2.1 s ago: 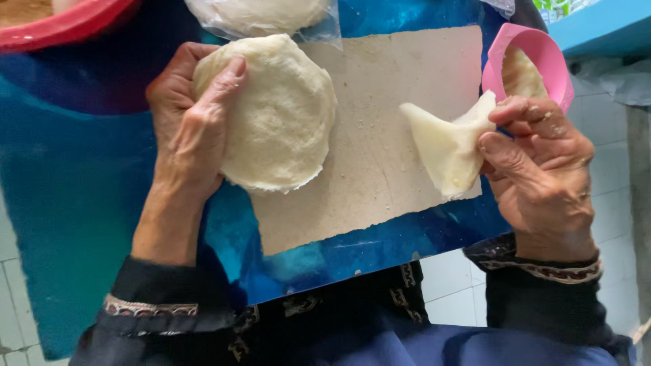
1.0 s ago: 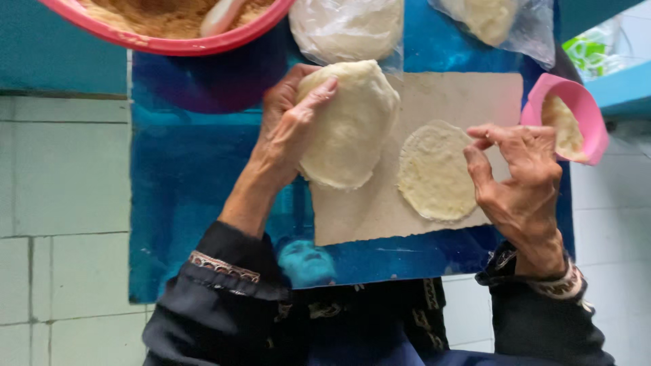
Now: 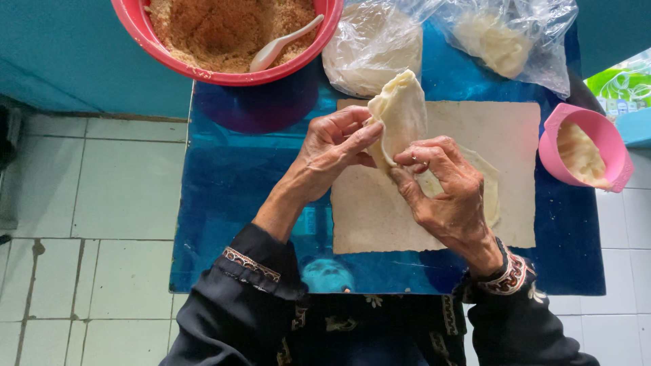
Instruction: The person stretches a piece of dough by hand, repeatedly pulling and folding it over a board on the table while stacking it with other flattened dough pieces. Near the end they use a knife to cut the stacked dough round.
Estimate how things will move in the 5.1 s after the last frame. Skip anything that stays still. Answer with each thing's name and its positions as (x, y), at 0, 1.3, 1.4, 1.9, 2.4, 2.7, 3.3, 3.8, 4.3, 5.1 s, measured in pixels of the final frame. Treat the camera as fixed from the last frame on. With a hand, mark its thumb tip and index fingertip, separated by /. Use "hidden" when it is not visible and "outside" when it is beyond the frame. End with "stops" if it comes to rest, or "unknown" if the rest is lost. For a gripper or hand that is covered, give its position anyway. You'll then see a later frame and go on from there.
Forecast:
stack of thin dough wrappers: (398, 120) (403, 141) (403, 140) (392, 138) (390, 146) (390, 150) (378, 155) (377, 134) (362, 129) (367, 131)
thin round dough wrapper: hidden hidden hidden hidden hidden hidden (404, 155) (465, 150) (507, 172) (458, 189)
left hand: (378, 128)/(385, 119) (391, 155)/(398, 143) (393, 161)/(392, 144) (395, 155)/(392, 137) (400, 154)/(387, 134) (404, 159)/(392, 138) (389, 137)/(385, 124) (358, 105)/(362, 103) (345, 98)/(351, 98) (351, 101)/(354, 103)
right hand: (393, 172)/(402, 156) (417, 150)/(417, 147) (413, 153)/(411, 151) (421, 148)/(416, 146) (423, 153)/(422, 135) (417, 142)/(418, 133) (422, 140)/(423, 134) (533, 136)/(533, 136) (557, 146)/(549, 135) (503, 191)/(522, 174)

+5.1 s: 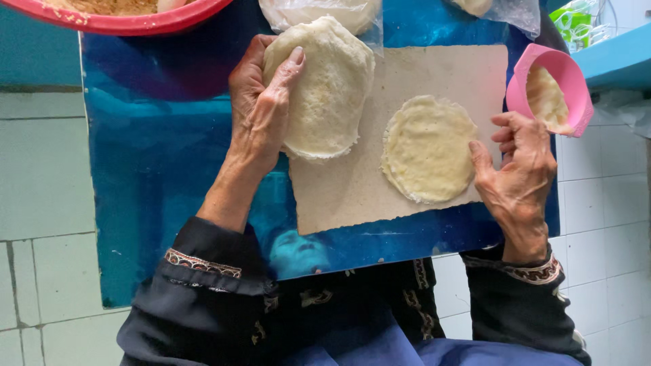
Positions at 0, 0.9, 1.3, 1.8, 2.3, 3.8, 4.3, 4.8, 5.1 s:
stack of thin dough wrappers: (323, 89) (351, 76) (347, 87) (345, 106) (340, 118) (320, 85) (322, 85) stops
thin round dough wrapper: (429, 149) (404, 175) (404, 175) (404, 175) (404, 175) (404, 175) hidden hidden hidden
thin round dough wrapper: hidden hidden (368, 92) (363, 115) (361, 127) (494, 117) (420, 147) (430, 146) (430, 161)
left hand: (300, 51)/(304, 55) (355, 106)/(352, 58) (352, 94)/(351, 69) (354, 97)/(351, 79) (352, 86)/(344, 81) (294, 42)/(298, 49) (294, 40)/(298, 48) (296, 43)/(298, 50) (301, 47)/(311, 49)
right hand: (472, 146)/(492, 126) (371, 108)/(371, 100) (388, 90)/(387, 84) (390, 90)/(381, 66) (370, 94)/(376, 85) (548, 76)/(536, 88) (475, 116)/(464, 127) (466, 135)/(481, 129) (434, 138)/(446, 118)

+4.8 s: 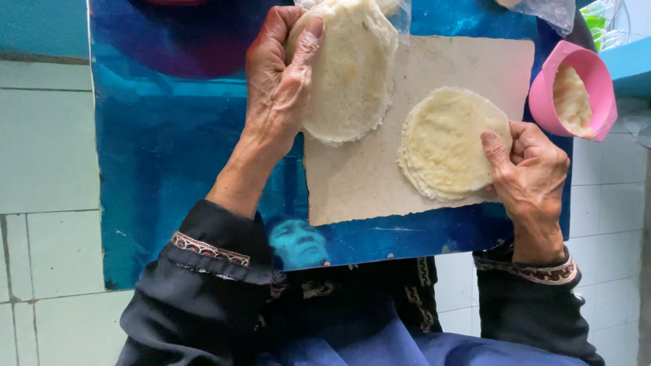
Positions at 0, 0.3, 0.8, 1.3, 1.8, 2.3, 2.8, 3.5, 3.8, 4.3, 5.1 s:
stack of thin dough wrappers: (346, 69) (349, 70) (380, 56) (386, 65) (386, 61) (387, 61) (388, 65) (387, 69) (384, 71) (380, 80) (366, 85)
thin round dough wrapper: (454, 141) (473, 156) stops
left hand: (321, 22)/(321, 30) (327, 27)/(336, 30) (358, 74)/(357, 52) (363, 74)/(361, 67) (366, 69)/(364, 70) (366, 66)/(366, 67) (371, 78)/(381, 77) (372, 72)/(378, 70) (373, 70)/(377, 69) (378, 80)/(365, 72) (371, 73)/(361, 47)
right hand: (486, 133)/(501, 127) (459, 134)/(475, 113) (366, 110)/(391, 81) (398, 99)/(398, 99) (378, 108)/(385, 95) (373, 106)/(381, 95) (384, 103)/(403, 69) (396, 93)/(397, 86) (408, 82)/(402, 79) (415, 84)/(407, 80) (415, 72)/(411, 60)

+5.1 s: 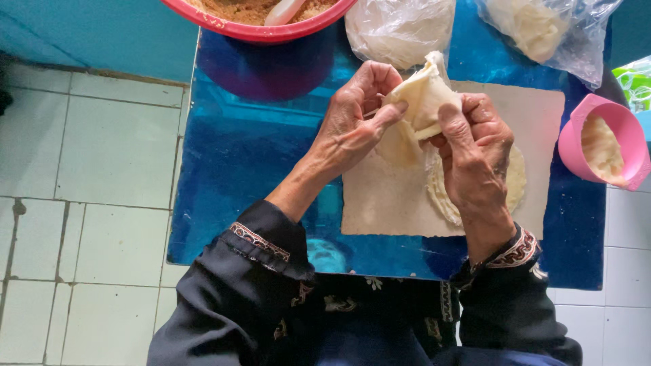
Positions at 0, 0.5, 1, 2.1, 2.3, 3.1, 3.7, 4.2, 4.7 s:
stack of thin dough wrappers: (405, 117) (407, 116) (399, 122) (389, 70) (377, 69) (374, 79) (399, 89) (428, 90) (423, 97)
thin round dough wrapper: (435, 100) (441, 105) (427, 112) (469, 95) (504, 121) (481, 176) (483, 182) stops
left hand: (410, 107)/(404, 86) (409, 101)/(406, 98) (410, 107)/(400, 82) (355, 52)/(365, 40) (347, 48)/(351, 29) (356, 56)/(365, 45) (381, 65)/(398, 58) (410, 116)/(416, 81) (412, 111)/(414, 93)
right hand: (448, 109)/(446, 100) (460, 107)/(450, 105) (447, 110)/(438, 103) (514, 107)/(504, 104) (563, 124)/(557, 107) (523, 164)/(524, 168) (457, 155)/(469, 139) (425, 129)/(420, 122) (444, 125)/(426, 117)

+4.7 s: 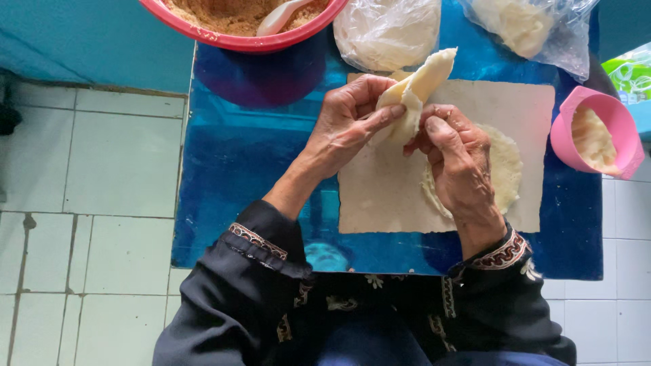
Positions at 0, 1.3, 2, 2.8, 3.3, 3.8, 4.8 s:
stack of thin dough wrappers: (412, 97) (413, 97) (416, 99) (411, 98) (410, 113) (400, 109) (385, 98)
left hand: (402, 111)/(404, 92) (405, 113)/(406, 88) (405, 110)/(404, 93) (408, 109)/(409, 89) (406, 103)/(403, 93) (402, 93)/(401, 82) (381, 81)/(382, 81)
right hand: (434, 122)/(416, 116) (426, 122)/(425, 104) (429, 116)/(445, 103) (421, 120)/(428, 113) (440, 105)/(439, 100) (431, 112)/(429, 95) (437, 90)/(436, 70)

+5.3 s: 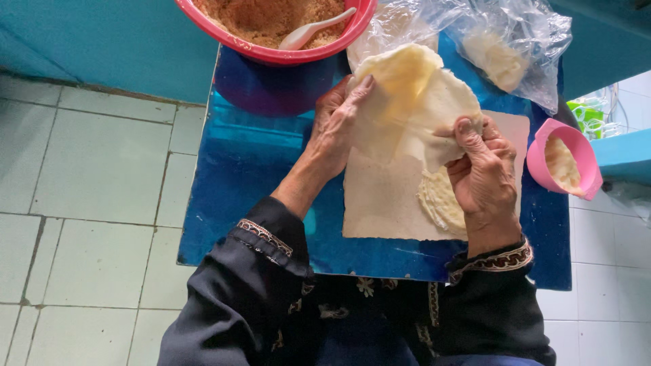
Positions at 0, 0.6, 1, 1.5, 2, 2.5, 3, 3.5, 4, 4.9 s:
stack of thin dough wrappers: (390, 100) (375, 112) (374, 115) (374, 120) (377, 123) (392, 121) (419, 113) (420, 124) (404, 128) (408, 124)
thin round dough wrapper: (444, 117) (527, 181) (464, 181) (466, 186) (464, 182) (473, 185) stops
thin round dough wrapper: hidden hidden hidden hidden hidden hidden hidden hidden (438, 121) (516, 152)
left hand: (370, 79)/(385, 75) (360, 77)/(372, 77) (365, 78)/(376, 81) (367, 81)/(379, 84) (370, 84)/(384, 87) (385, 108)/(399, 96) (407, 141)/(418, 108) (408, 142)/(416, 127) (407, 126)/(405, 120) (384, 96)/(388, 95)
right hand: (466, 120)/(461, 117) (563, 158)/(555, 151) (505, 176)/(498, 171) (501, 189)/(514, 179) (451, 212)/(457, 206) (432, 175)/(444, 158) (404, 150)/(429, 130) (425, 134)/(432, 128) (457, 127)/(444, 124) (569, 137)/(558, 131)

